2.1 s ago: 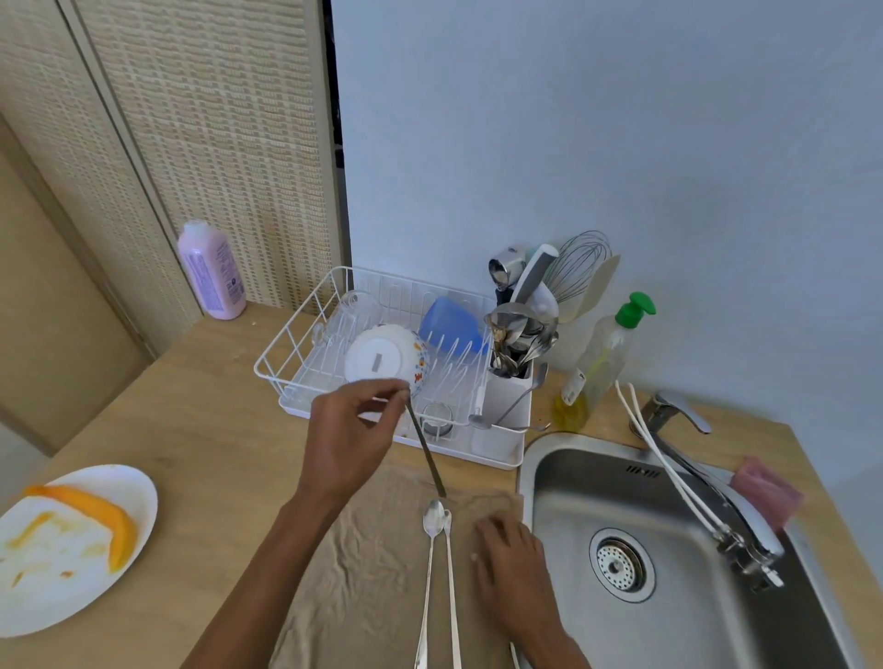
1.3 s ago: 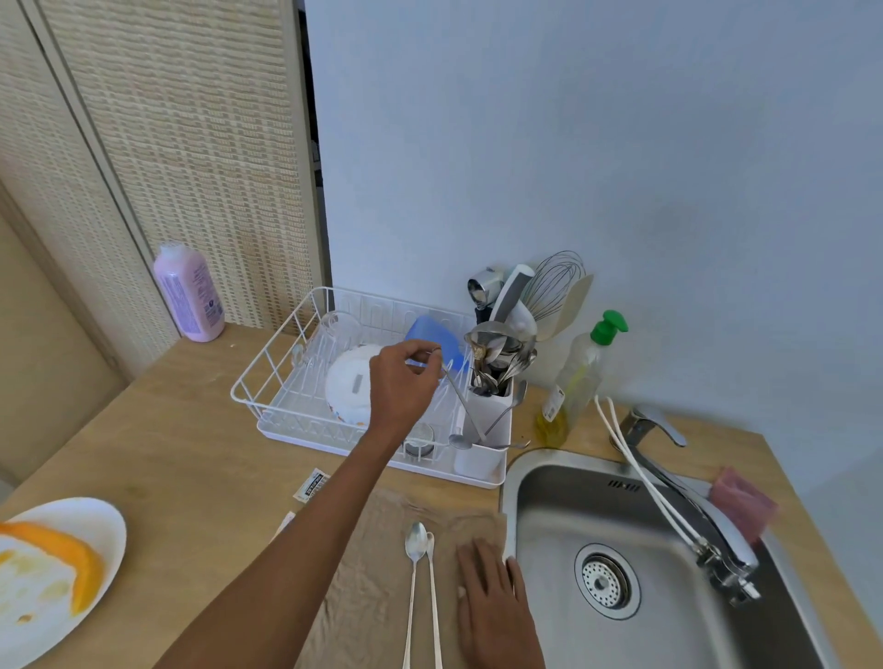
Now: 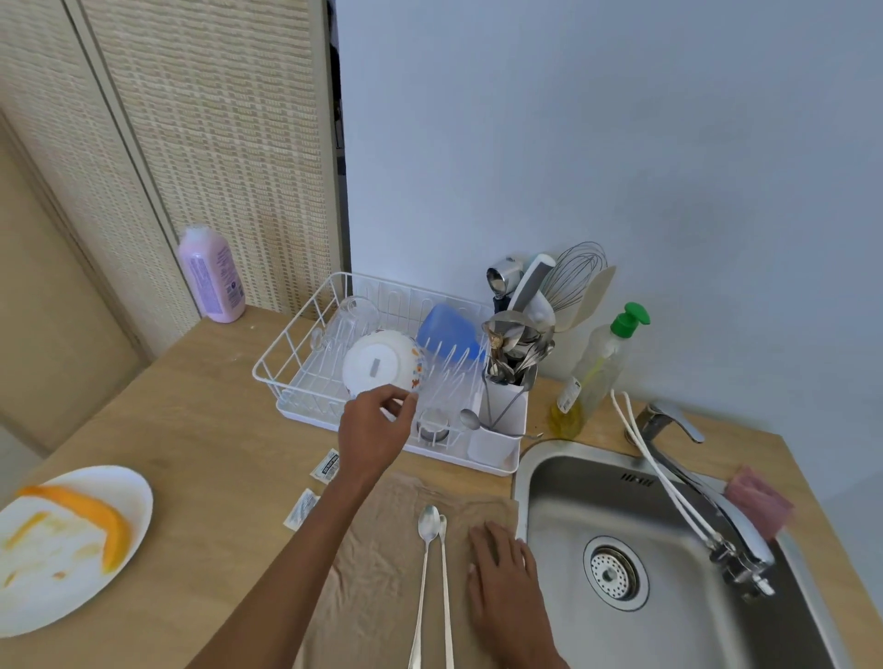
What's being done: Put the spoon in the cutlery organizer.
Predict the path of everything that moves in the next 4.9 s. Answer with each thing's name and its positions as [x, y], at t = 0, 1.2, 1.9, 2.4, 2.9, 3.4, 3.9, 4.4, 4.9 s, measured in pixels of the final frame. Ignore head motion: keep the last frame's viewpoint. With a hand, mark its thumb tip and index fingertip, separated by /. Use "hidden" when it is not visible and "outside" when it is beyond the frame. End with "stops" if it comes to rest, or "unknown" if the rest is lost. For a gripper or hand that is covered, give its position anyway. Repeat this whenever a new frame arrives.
long metal spoon: [422, 582] [421, 528] [412, 508] [423, 524] [432, 524] [422, 515] stops
long metal spoon: [446, 586] [480, 507] [478, 521] [479, 524] [480, 528] [527, 456] [541, 401] [516, 410] [512, 405]
left hand: [413, 395]/[412, 405] [421, 474]/[429, 466] [421, 479]/[424, 474] [423, 486]/[431, 477] [437, 487]/[445, 479] [421, 476]/[431, 469] stops
right hand: [473, 566]/[470, 541] [501, 475]/[485, 462] [502, 489]/[489, 478] [504, 491]/[491, 482] [504, 492]/[491, 484] [574, 430]/[560, 432] [579, 380]/[567, 383] [538, 393]/[531, 401] [522, 398]/[525, 398]

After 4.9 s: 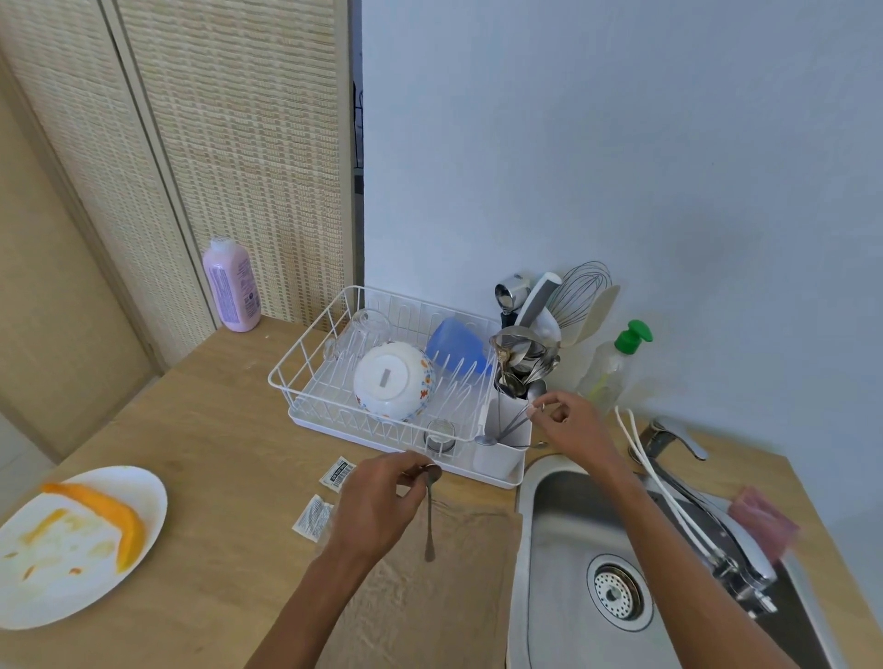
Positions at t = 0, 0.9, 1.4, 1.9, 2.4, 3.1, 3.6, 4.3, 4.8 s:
long metal spoon: [430, 513] [424, 511] [428, 512] [421, 464] [466, 389] [487, 413] stops
left hand: [428, 477]/[439, 468] [420, 468]/[427, 466] [433, 474]/[444, 455] [405, 420]/[410, 421] [437, 348]/[441, 350] [484, 388]/[478, 392] [492, 406]/[477, 399] [486, 393]/[482, 398] [495, 403]/[480, 399]
right hand: [529, 409]/[532, 409] [467, 581]/[472, 553] [468, 579]/[472, 548] [465, 595]/[472, 559] [457, 604]/[461, 554] [467, 586]/[482, 537] [466, 590]/[475, 552] [463, 582]/[479, 532] [470, 569]/[463, 522]

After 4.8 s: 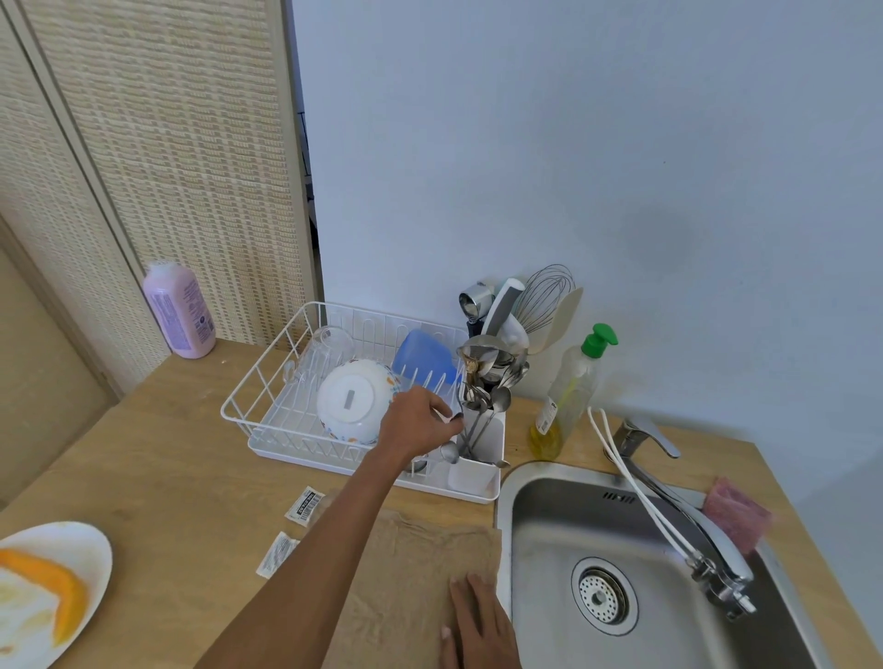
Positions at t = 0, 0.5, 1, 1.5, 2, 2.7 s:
left hand: [464, 418]/[450, 415] [464, 421]/[447, 411] [423, 434]/[424, 433] [387, 593]/[395, 562] [398, 633]/[399, 572] [400, 637]/[396, 575]
right hand: [449, 597]/[440, 546] [448, 596]/[455, 546] [448, 618]/[454, 585] [448, 634]/[453, 586] [437, 640]/[458, 584] [435, 643]/[457, 583]

